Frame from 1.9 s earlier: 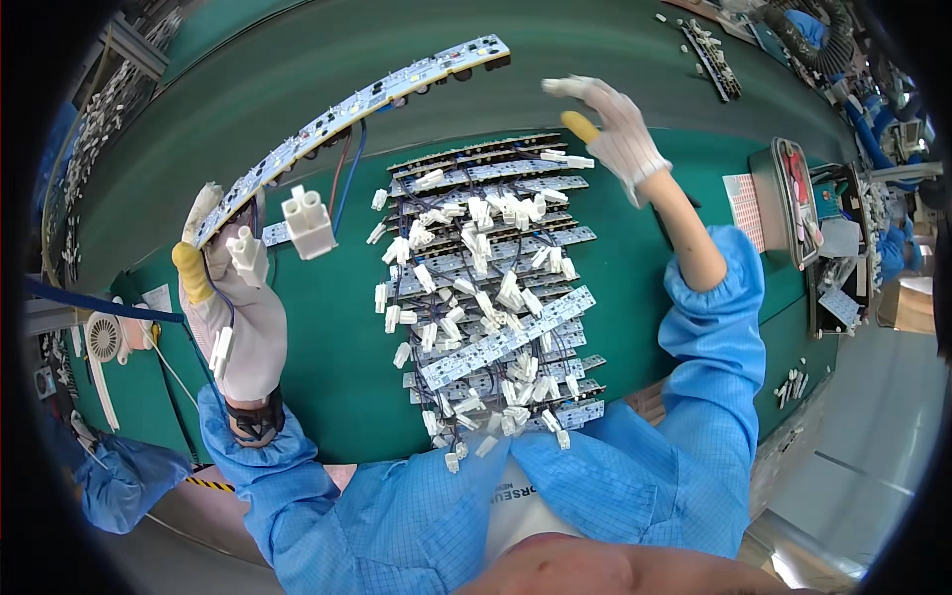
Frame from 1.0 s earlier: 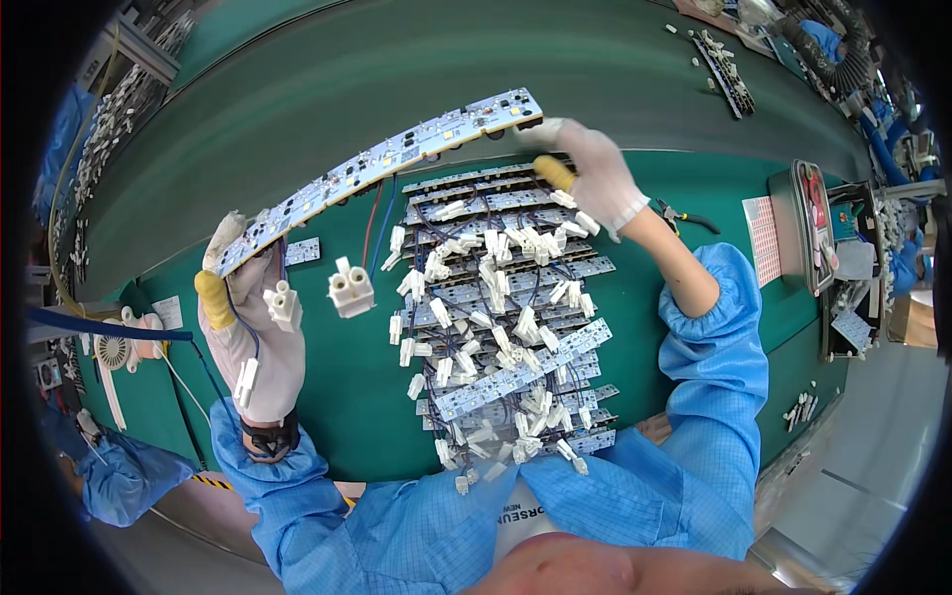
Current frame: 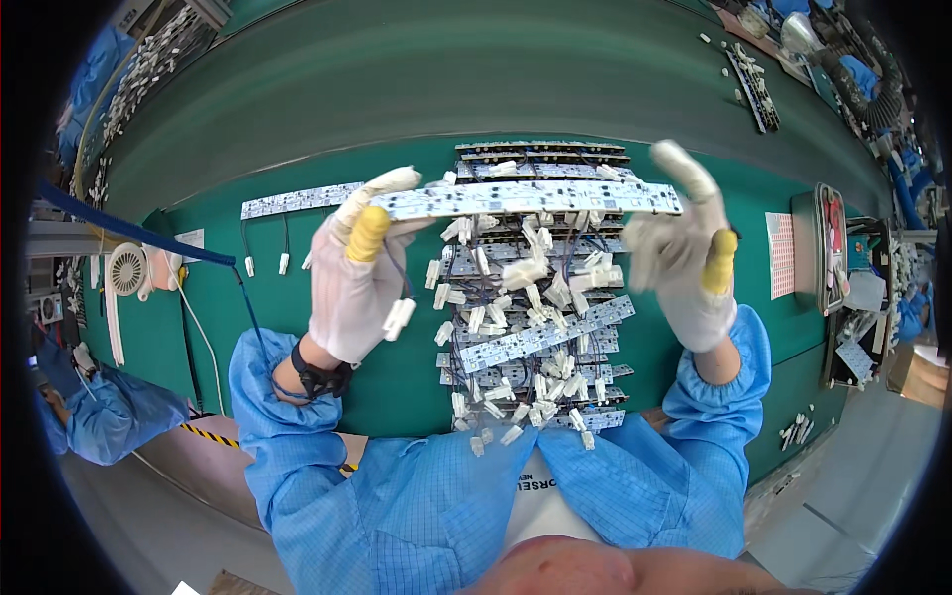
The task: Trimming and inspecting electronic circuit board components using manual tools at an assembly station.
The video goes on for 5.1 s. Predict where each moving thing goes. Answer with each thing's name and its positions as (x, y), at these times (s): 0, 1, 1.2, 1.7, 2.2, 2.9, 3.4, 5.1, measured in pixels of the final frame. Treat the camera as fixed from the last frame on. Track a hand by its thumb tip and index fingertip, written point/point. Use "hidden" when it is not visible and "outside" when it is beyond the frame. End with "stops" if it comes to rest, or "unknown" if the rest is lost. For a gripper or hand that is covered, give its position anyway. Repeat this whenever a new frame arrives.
long white LED circuit board with wired connectors: (527, 198) (540, 231) (533, 236) (539, 285) (542, 291) (522, 285) (463, 201) (394, 150)
bunch of circuit boards with white connectors: (751, 86) (751, 86) (751, 86) (751, 86) (751, 86) (751, 86) (751, 86) (694, 50)
left hand: (375, 214)/(406, 178) (407, 274)/(395, 187) (404, 291)/(389, 198) (449, 339)/(472, 304) (442, 343)/(462, 312) (450, 347)/(455, 303) (325, 236)/(303, 183) (241, 226)/(259, 165)
right hand: (707, 219)/(664, 159) (662, 221)/(643, 189) (646, 229)/(642, 186) (599, 270)/(626, 261) (606, 273)/(634, 267) (578, 260)/(616, 259) (661, 129)/(690, 91) (681, 80)/(678, 58)

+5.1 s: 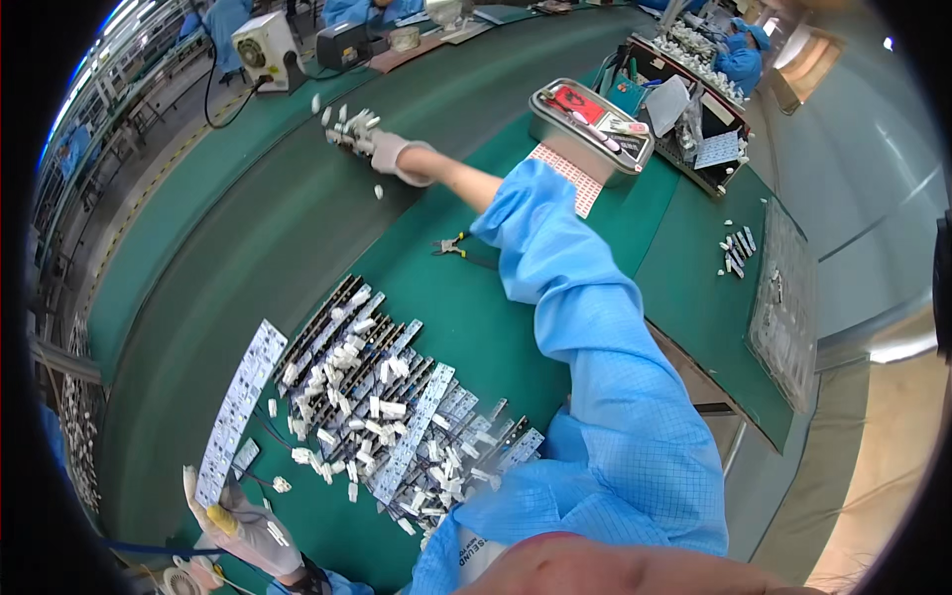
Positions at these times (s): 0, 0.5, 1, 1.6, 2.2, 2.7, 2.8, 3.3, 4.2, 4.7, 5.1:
long white LED circuit board with wired connectors: (238, 409) (237, 397) (192, 414) (191, 404) (267, 384) (301, 404) stops
bunch of circuit boards with white connectors: (353, 135) (254, 273) (472, 166) (656, 238) (653, 250) stops
left hand: (202, 507)/(187, 469) (199, 526)/(182, 480) (192, 508)/(169, 479) (225, 496)/(176, 465) (206, 501)/(197, 459) (256, 470)/(251, 428) (268, 467)/(255, 426) (293, 468)/(259, 428) (294, 487)/(261, 431) (275, 484)/(252, 432) (268, 476)/(245, 427)
right hand: (375, 159)/(362, 143) (313, 269)/(274, 253) (510, 209)/(487, 164) (683, 263)/(670, 235) (559, 309)/(552, 257) (404, 322)/(372, 276) (366, 329)/(350, 295) (358, 315)/(354, 287) (374, 305)/(358, 281) (370, 315)/(357, 284) (370, 331)/(357, 304)

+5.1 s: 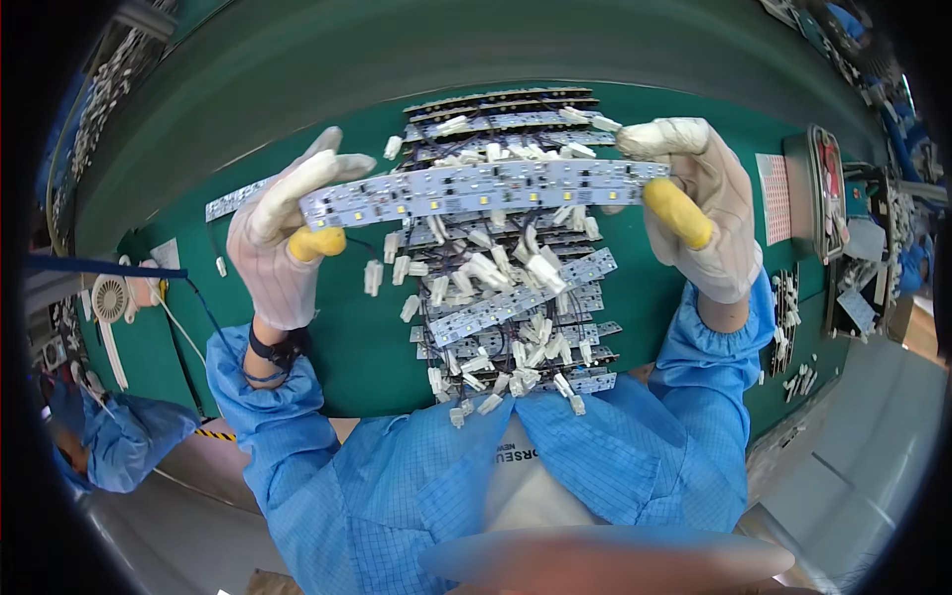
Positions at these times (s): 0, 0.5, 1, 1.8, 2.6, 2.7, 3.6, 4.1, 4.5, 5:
long white LED circuit board with wired connectors: (485, 187) (499, 176) (494, 177) (458, 171) (467, 193) (463, 189) (468, 174) (480, 179) stops
black and yellow cutting pliers: (718, 177) (718, 177) (718, 177) (694, 164) (650, 175) (678, 123) hidden hidden hidden hidden
left hand: (337, 245)/(336, 153) (328, 186)/(334, 133) (317, 191)/(345, 148) (292, 183)/(312, 147) (319, 194)/(330, 154) (318, 208)/(325, 160) (347, 260)/(343, 160) (356, 273)/(352, 168) (347, 270)/(352, 166) (347, 253)/(350, 168)
right hand: (657, 185)/(633, 135) (648, 213)/(609, 141) (652, 196)/(611, 134) (692, 176)/(698, 145) (657, 187)/(665, 148) (674, 143)/(683, 120) (650, 153)/(625, 113) (656, 162)/(640, 117) (659, 166)/(640, 123) (659, 174)/(638, 131)

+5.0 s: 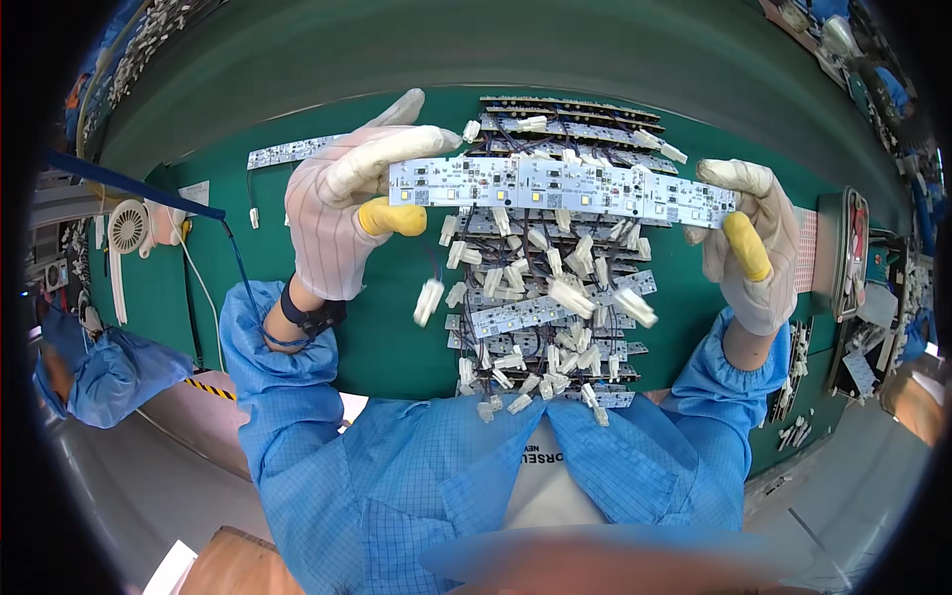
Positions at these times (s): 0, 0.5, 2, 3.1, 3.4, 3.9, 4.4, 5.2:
long white LED circuit board with wired connectors: (565, 187) (558, 191) (542, 161) (543, 168) (546, 164) (573, 182) (571, 203) (568, 199)
left hand: (426, 226)/(436, 143) (420, 240)/(431, 130) (397, 176)/(392, 105) (403, 186)/(402, 114) (396, 184)/(393, 110) (441, 198)/(427, 133) (434, 276)/(444, 162) (427, 247)/(435, 150)
right hand: (721, 211)/(705, 168) (718, 212)/(709, 162) (678, 198)/(664, 152) (675, 203)/(662, 153) (672, 206)/(660, 158) (714, 205)/(697, 162) (735, 207)/(702, 160) (731, 216)/(707, 166)

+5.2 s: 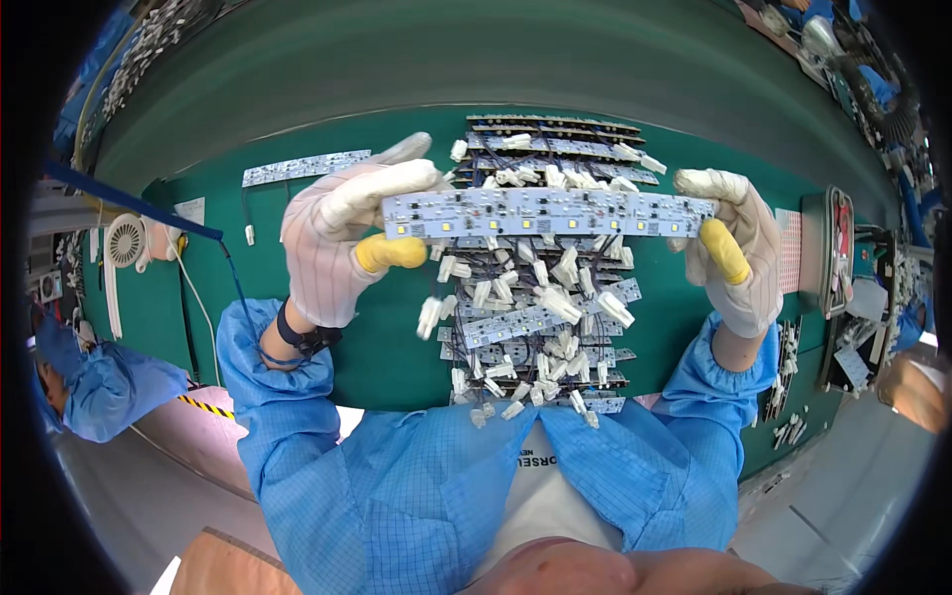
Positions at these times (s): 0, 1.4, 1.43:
long white LED circuit board with wired connectors: (550, 213) (527, 195) (525, 192)
left hand: (418, 263)/(424, 170) (394, 208)/(387, 156) (386, 201)/(381, 155)
right hand: (709, 222)/(686, 175) (660, 208)/(648, 166) (655, 204)/(644, 162)

